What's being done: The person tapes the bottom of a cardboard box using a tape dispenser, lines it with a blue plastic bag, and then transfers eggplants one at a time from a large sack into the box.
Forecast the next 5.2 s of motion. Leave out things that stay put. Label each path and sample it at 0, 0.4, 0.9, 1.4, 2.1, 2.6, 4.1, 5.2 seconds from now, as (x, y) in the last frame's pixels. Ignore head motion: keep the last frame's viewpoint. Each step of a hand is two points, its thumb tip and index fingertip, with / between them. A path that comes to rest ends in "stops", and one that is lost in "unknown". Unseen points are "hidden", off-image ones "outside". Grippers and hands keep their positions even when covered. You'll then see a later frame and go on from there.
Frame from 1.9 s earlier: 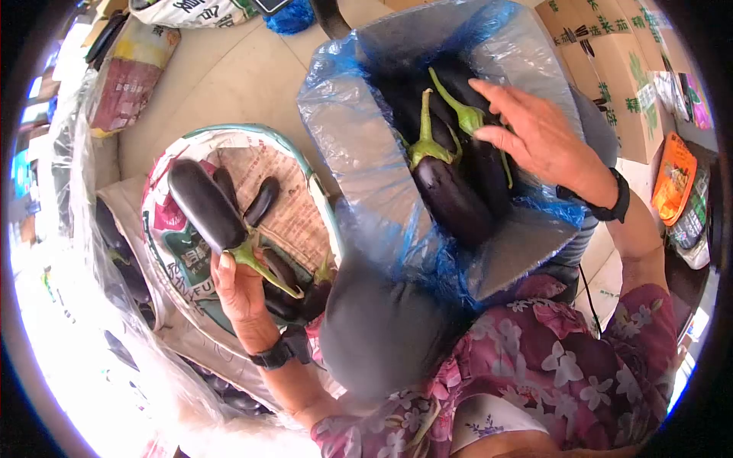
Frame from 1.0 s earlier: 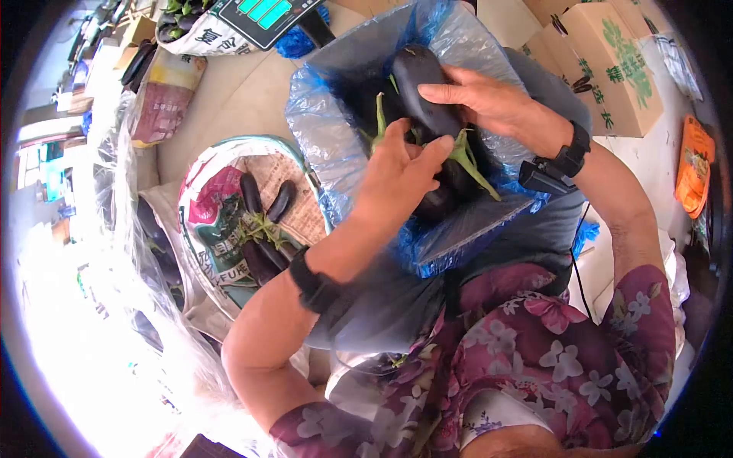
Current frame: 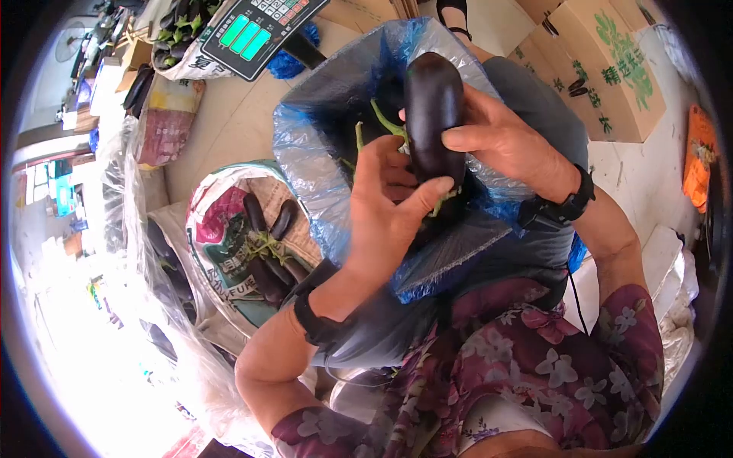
large dark purple eggplant: (435, 120) (428, 130) (427, 128) (401, 91) (398, 98) (397, 98) (397, 98) (297, 127)
left hand: (446, 181)/(402, 143) (446, 185)/(401, 146) (443, 180)/(408, 152) (422, 102)/(413, 113) (429, 128)/(390, 100) (382, 136)/(378, 124) (385, 141)/(385, 133) (307, 156)/(271, 114)
right hand: (448, 139)/(418, 87) (426, 145)/(402, 103) (426, 135)/(404, 108) (432, 111)/(429, 79) (446, 132)/(428, 100) (497, 61)/(488, 56) (502, 98)/(493, 85) (429, 110)/(413, 78)

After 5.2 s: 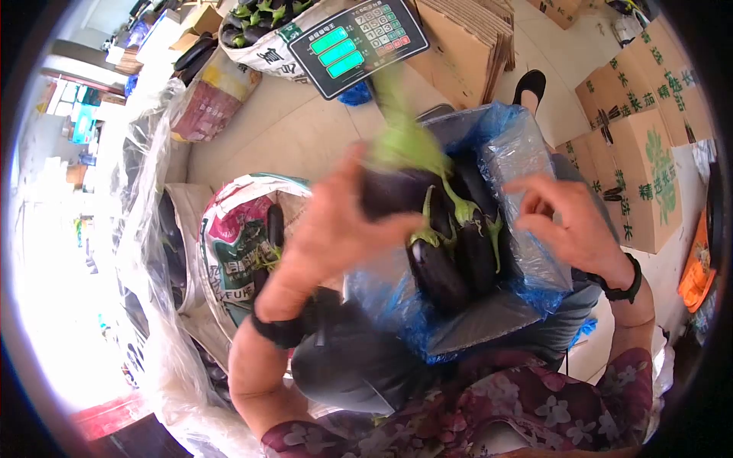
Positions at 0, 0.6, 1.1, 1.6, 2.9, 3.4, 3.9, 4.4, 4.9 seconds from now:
large dark purple eggplant: (400, 183) (323, 264) (282, 239) (239, 291) hidden hidden hidden hidden hidden
glossy purple eggplant with green stem: (438, 273) (438, 273) (437, 269) (513, 241) (425, 277) (287, 248) hidden hidden hidden
left hand: (411, 221)/(378, 160) (333, 264)/(329, 262) (288, 230)/(287, 223) (244, 294)/(243, 272) (351, 299)/(347, 217) (266, 253)/(277, 223) (340, 280)/(338, 276) (321, 314)/(316, 277) (426, 355)/(397, 322)
right hand: (529, 216)/(523, 181) (434, 247)/(437, 210) (424, 223)/(430, 232) (574, 121)/(562, 153) (474, 147)/(456, 175) (423, 176)/(413, 172) (497, 226)/(496, 214) (543, 209)/(536, 189) (544, 223)/(540, 204)

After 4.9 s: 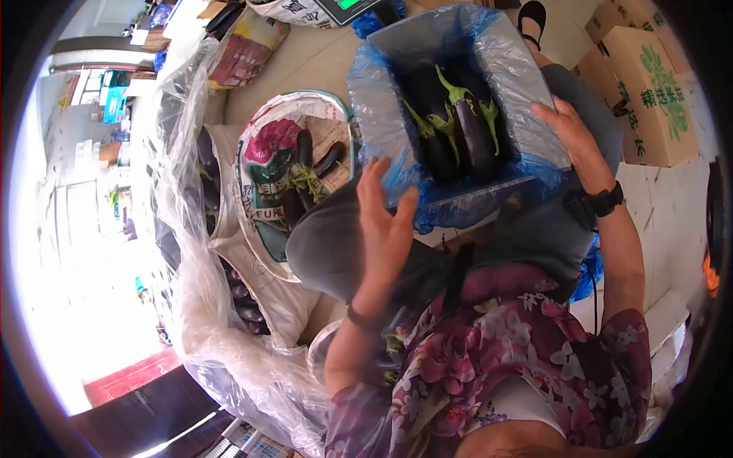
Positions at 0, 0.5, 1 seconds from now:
left hand: (412, 193)/(385, 162) (384, 160)/(361, 145) (368, 148)/(373, 140)
right hand: (535, 105)/(535, 97) (539, 100)/(536, 98) (551, 82)/(529, 93)

